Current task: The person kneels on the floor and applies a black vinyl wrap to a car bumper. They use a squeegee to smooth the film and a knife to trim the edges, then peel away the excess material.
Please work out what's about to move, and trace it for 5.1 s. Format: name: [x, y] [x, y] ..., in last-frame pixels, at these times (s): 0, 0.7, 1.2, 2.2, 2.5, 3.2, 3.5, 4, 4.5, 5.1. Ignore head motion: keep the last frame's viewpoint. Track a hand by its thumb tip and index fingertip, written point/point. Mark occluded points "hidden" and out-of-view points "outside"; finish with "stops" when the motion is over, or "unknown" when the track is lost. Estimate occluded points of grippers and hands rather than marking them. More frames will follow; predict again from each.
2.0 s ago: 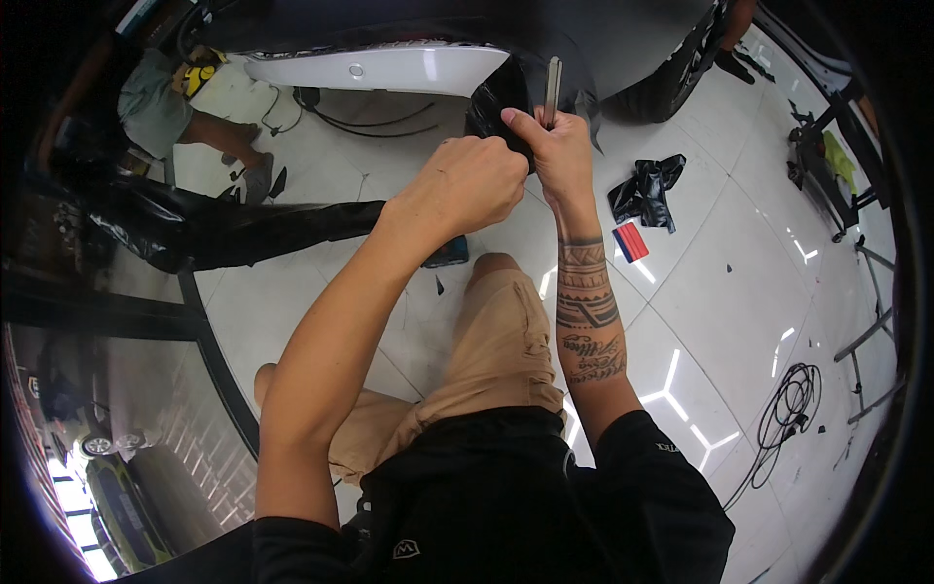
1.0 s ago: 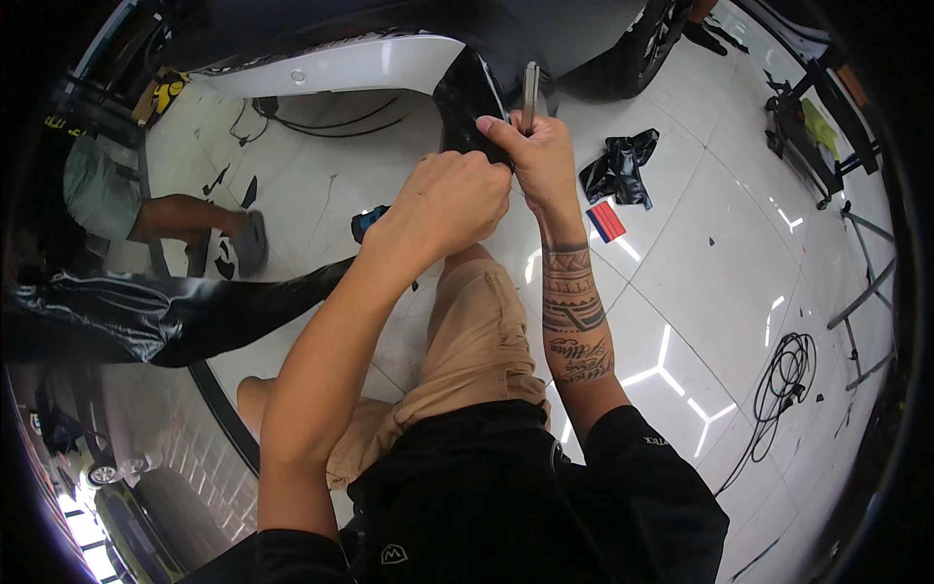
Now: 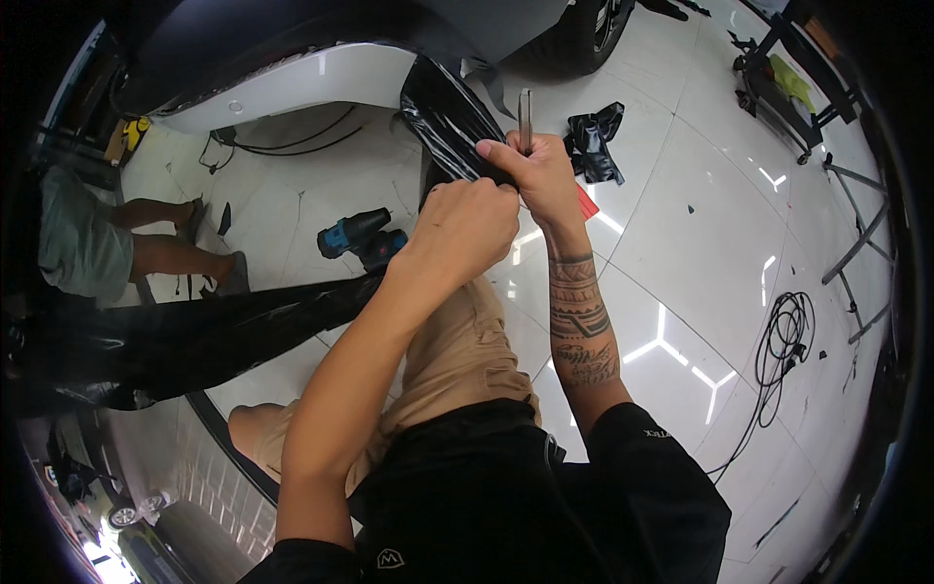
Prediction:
long black vinyl strip: [241, 328] [284, 265] [253, 306] [105, 405] [71, 341] hidden hidden hidden hidden hidden
slim silver utility knife: [525, 121] [556, 174] [480, 226] [291, 376] [202, 423] hidden hidden hidden hidden hidden
left hand: [507, 214]/[491, 213] [510, 251]/[500, 251] [462, 357]/[459, 347] [168, 452]/[164, 448] [125, 429]/[102, 422] unknown
right hand: [482, 146]/[515, 173] [513, 188]/[538, 218] [572, 318]/[532, 312] [281, 378]/[280, 372] [194, 406]/[186, 406] unknown

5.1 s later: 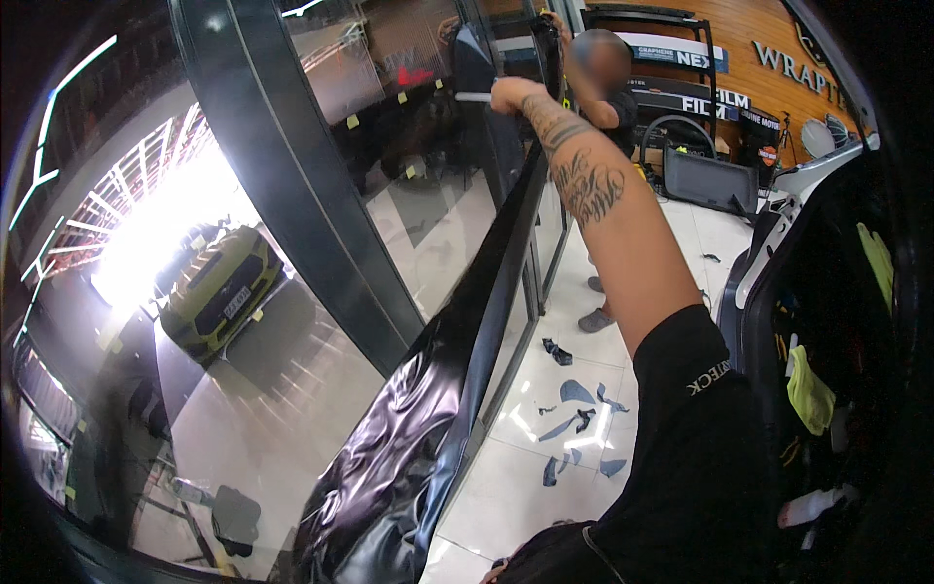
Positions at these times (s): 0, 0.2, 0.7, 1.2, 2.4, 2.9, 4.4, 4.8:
long black vinyl strip: [460, 343] [480, 326] [422, 353] [474, 421] [599, 155] [629, 140] hidden [598, 162]
slim silver utility knife: [476, 96] [478, 90] [482, 83] [376, 320] [629, 221] [630, 185] hidden [601, 215]
left hand: outside outside outside outside [527, 328]/[525, 327] [526, 259]/[517, 263] [633, 80]/[623, 68] [590, 192]/[586, 190]
right hand: [498, 110]/[497, 111] [506, 99]/[505, 100] [498, 102]/[497, 99] [402, 335]/[390, 301] [624, 223]/[633, 224] [620, 185]/[626, 191] [608, 221]/[613, 224] [605, 219]/[610, 219]

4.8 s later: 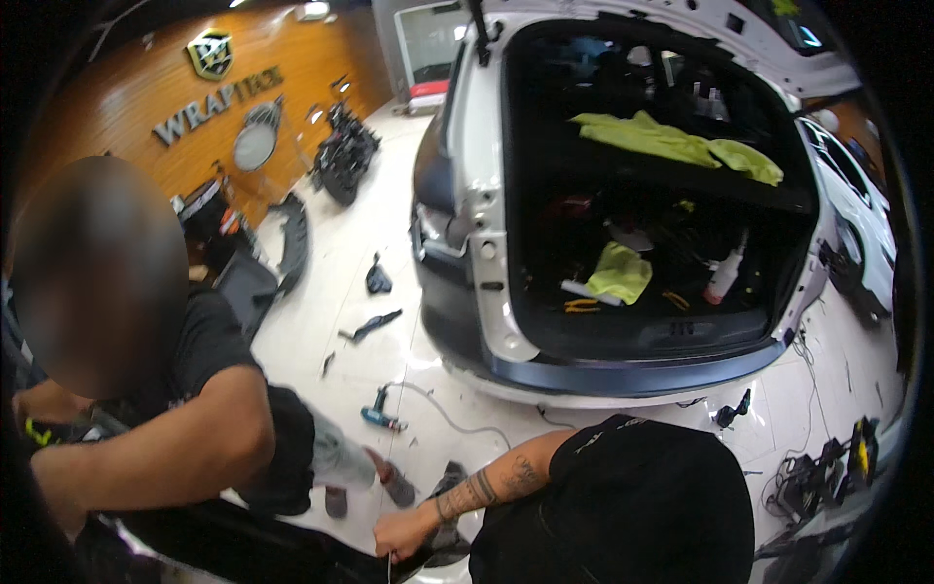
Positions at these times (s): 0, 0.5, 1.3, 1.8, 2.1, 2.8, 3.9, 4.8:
long black vinyl strip: [255, 543] [298, 574] [335, 575] [401, 580] outside outside outside [565, 542]
slim silver utility knife: [390, 566] [386, 581] [359, 550] [401, 523] [464, 538] outside hidden hidden
left hand: [311, 567]/[295, 565] outside [487, 560]/[491, 558] outside outside outside [657, 583]/[648, 580] [678, 546]/[684, 536]
right hand: [399, 561]/[394, 549] [398, 581]/[395, 567] [396, 575]/[386, 548] [427, 555]/[431, 533] [478, 571]/[485, 565] [613, 583]/outside [685, 518]/[683, 511] [671, 488]/[670, 480]

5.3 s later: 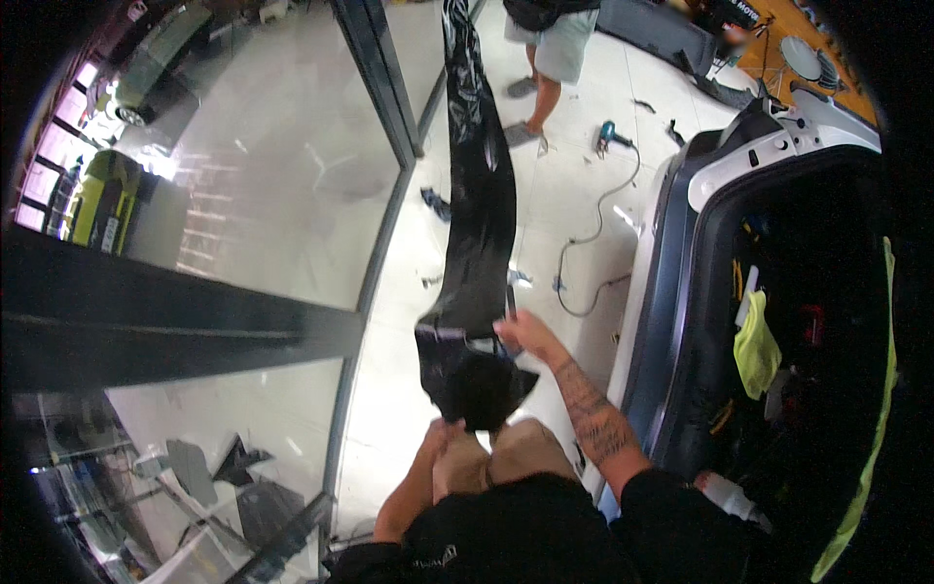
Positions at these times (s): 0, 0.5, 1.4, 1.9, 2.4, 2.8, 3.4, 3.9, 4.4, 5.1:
long black vinyl strip: [479, 226] [453, 256] [348, 245] [338, 201] [263, 99] [327, 99] [261, 115] [262, 118] [267, 122] [304, 152]
slim silver utility knife: [511, 304] [488, 291] [443, 384] [428, 385] [251, 349] [272, 285] [221, 382] [217, 363] [353, 460] [490, 517]
left hand: [463, 419]/[462, 421] [371, 421]/[376, 432] [285, 429]/[306, 423] [257, 374]/[270, 378] [299, 387]/[284, 374] [336, 383]/[325, 370] [121, 287]/[138, 265] [159, 280]/[152, 246] [163, 250]/[158, 232] [210, 182]/[217, 134]
right hand: [494, 326]/[507, 334] [477, 315]/[495, 323] [425, 397]/[409, 389] [391, 391]/[392, 390] [296, 366]/[290, 348] [290, 297]/[296, 274] [233, 359]/[232, 354] [221, 360]/[226, 344] [403, 398]/[430, 358] [484, 527]/[492, 527]

